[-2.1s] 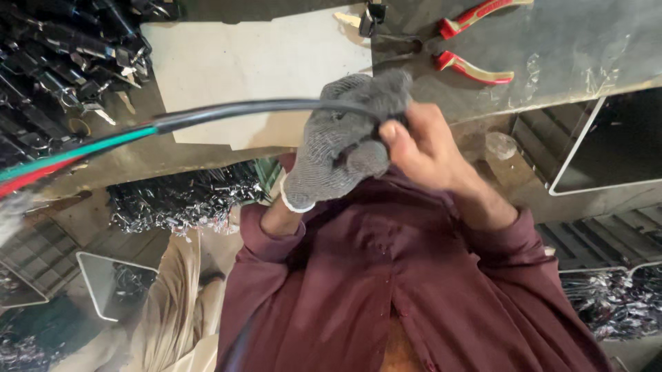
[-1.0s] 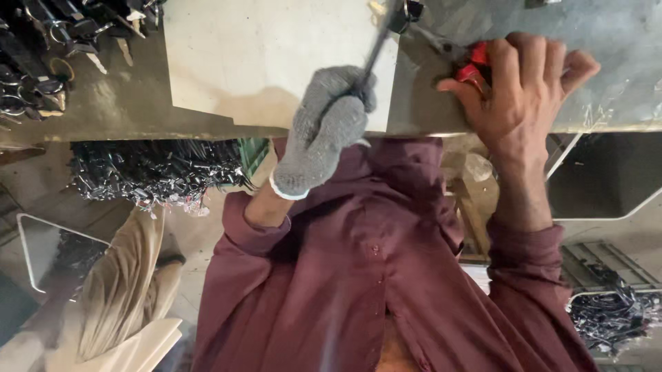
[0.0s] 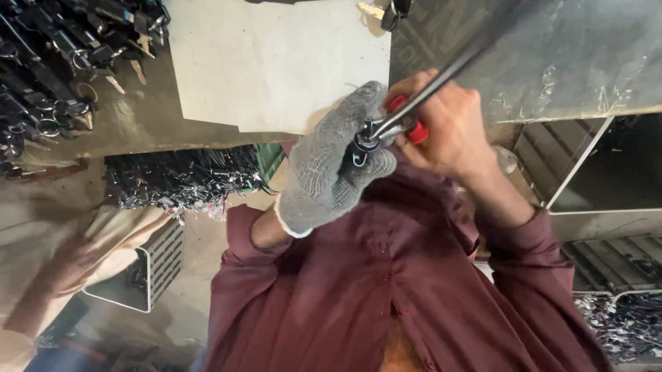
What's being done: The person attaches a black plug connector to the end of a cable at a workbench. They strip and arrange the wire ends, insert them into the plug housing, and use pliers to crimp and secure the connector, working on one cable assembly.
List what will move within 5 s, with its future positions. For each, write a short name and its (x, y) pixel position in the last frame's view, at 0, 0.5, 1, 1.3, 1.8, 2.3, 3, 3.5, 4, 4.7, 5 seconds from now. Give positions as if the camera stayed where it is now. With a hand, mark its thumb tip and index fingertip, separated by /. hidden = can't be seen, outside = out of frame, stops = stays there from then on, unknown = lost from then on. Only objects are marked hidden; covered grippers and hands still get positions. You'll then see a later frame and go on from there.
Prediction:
red-handled needle-nose pliers: (408, 120) (425, 138) (409, 126) (419, 136) (402, 94) (435, 45) stops
black key switch with sleeved cable: (429, 91) (460, 97) (461, 99) (474, 138) (326, 112) hidden hidden hidden hidden hidden hidden
black key switch with sleeved cable: (395, 12) (395, 12) (395, 12) (395, 12) (395, 12) (395, 12) (247, 193) (250, 86) (487, 195) (337, 123) (335, 121)
left hand: (399, 162)/(370, 91) (387, 141)/(368, 100) (395, 164)/(382, 95) (392, 192)/(404, 128) (342, 118)/(314, 64) (340, 80)/outside (375, 119)/(374, 72) (318, 112)/(315, 80) (468, 209)/(488, 185) (387, 121)/(366, 96) (389, 127)/(366, 98)
right hand: (395, 125)/(400, 100) (401, 120)/(426, 114) (388, 112)/(411, 110) (362, 127)/(400, 115) (381, 94)/(410, 71) unknown

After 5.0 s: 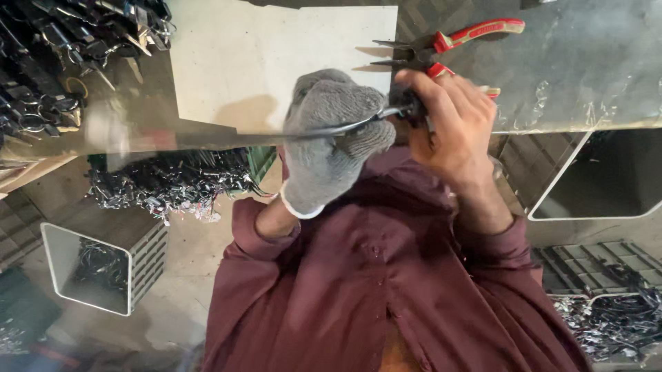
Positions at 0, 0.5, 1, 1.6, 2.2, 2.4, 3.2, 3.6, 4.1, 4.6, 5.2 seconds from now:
black key switch with sleeved cable: (336, 127) (349, 109) (378, 100) (373, 105) (380, 62) (493, 122) (323, 59) (280, 120) (283, 166) (338, 92) (330, 91)
left hand: (390, 134)/(369, 106) (277, 96)/(305, 60) (289, 33)/(313, 72) (315, 2)/(323, 56) (391, 116)/(392, 77) (437, 143)/(452, 99) (322, 78)/(328, 50) (372, 133)/(354, 113) (379, 141)/(378, 124) (379, 124)/(348, 60) (384, 161)/(396, 125)
right hand: (408, 121)/(409, 80) (400, 122)/(405, 87) (394, 117)/(400, 89) (392, 142)/(402, 118) (440, 121)/(437, 57) outside/(550, 1) (395, 107)/(374, 100) (394, 137)/(393, 100) (387, 129)/(389, 99) (395, 123)/(389, 101) (382, 150)/(376, 143)

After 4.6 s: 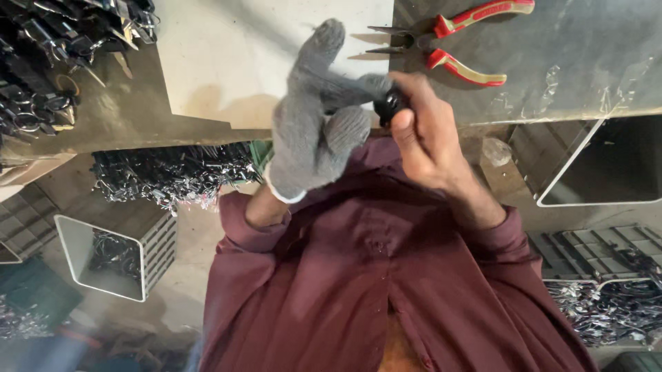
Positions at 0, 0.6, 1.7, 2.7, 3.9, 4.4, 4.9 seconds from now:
red-handled needle-nose pliers: (437, 41) (437, 41) (513, 73) (415, 116) (414, 116) (422, 82) (434, 37)
black key switch with sleeved cable: (331, 85) (324, 82) (454, 77) (447, 91) (477, 113) hidden hidden
left hand: (376, 117)/(341, 49) (383, 155)/(394, 117) (383, 132)/(400, 102) (396, 147)/(369, 87) (389, 162)/(395, 97) (157, 57)/outside (388, 74)/(335, 12)
right hand: (394, 115)/(387, 90) (382, 142)/(376, 134) (446, 89)/(459, 56) (394, 114)/(412, 100) (391, 111)/(411, 95) unknown

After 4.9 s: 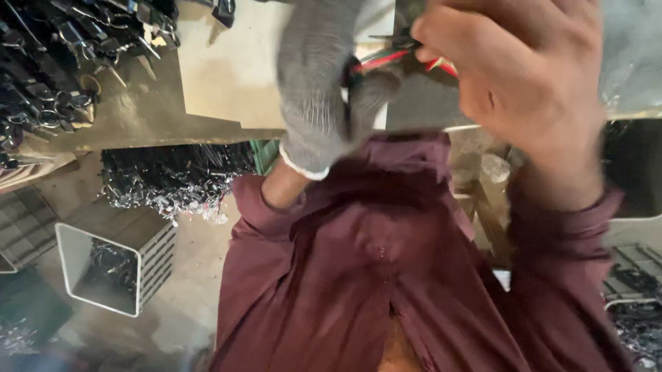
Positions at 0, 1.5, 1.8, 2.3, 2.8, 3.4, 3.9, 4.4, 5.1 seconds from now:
black key switch with sleeved cable: (383, 57) (491, 198) (513, 149) (280, 88) (274, 84) (286, 58) (295, 115) (280, 128) (300, 64)
left hand: (389, 74)/(342, 15) (476, 214)/(484, 178) (425, 172)/(435, 141) (364, 96)/(349, 67) (368, 114)/(355, 85) (375, 93)/(345, 46) (337, 117)/(342, 95) (381, 130)/(366, 99) (391, 123)/(396, 101)

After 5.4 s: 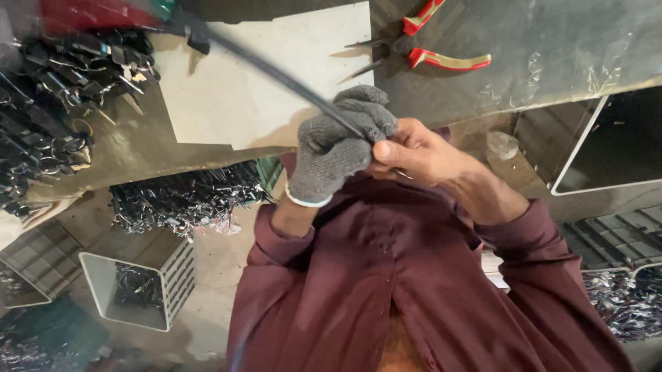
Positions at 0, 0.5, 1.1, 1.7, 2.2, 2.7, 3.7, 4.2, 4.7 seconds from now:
red-handled needle-nose pliers: (414, 42) (414, 42) (426, 100) (413, 106) (416, 123) (404, 128) (419, 35) stops
black key switch with sleeved cable: (290, 83) (325, 60) (426, 85) (419, 89) (453, 98) (444, 73) hidden hidden hidden
left hand: (372, 154)/(377, 138) (351, 104)/(348, 63) (400, 160)/(381, 106) (386, 164)/(354, 92) (384, 142)/(358, 102) (369, 142)/(351, 91) (164, 92)/(57, 42) (340, 60)/(254, 13) (396, 131)/(315, 87)
right hand: (380, 152)/(371, 162) (371, 119)/(398, 35) (397, 107)/(410, 76) (385, 107)/(410, 83) (390, 116)/(427, 110) (385, 133)/(397, 103) unknown

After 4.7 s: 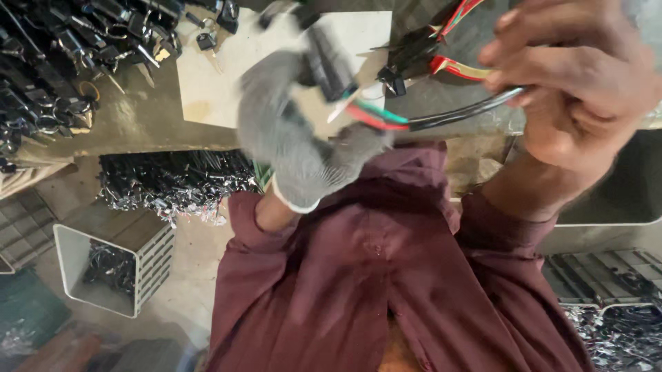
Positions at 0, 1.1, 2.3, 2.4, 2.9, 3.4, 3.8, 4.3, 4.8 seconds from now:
red-handled needle-nose pliers: (439, 50) (439, 50) (439, 50) (439, 50) (439, 50) (439, 50) (439, 50) (439, 50) (444, 71)
black key switch with sleeved cable: (445, 119) (310, 156) (317, 87) (286, 118) (279, 155) (343, 57) (272, 97) (341, 52) (363, 65)
left hand: (400, 135)/(332, 80) (263, 161)/(286, 139) (363, 109)/(360, 82) (367, 114)/(361, 89) (397, 143)/(376, 105) (394, 123)/(388, 91) (377, 150)/(382, 121) (379, 126)/(384, 102) (346, 117)/(356, 90)
right hand: (519, 96)/(498, 80) (360, 173)/(368, 164) (373, 130)/(403, 76) (383, 115)/(408, 84) (390, 132)/(393, 97) (403, 110)/(391, 108) (377, 139)/(368, 134) (394, 125)/(388, 98) (433, 106)/(468, 57)

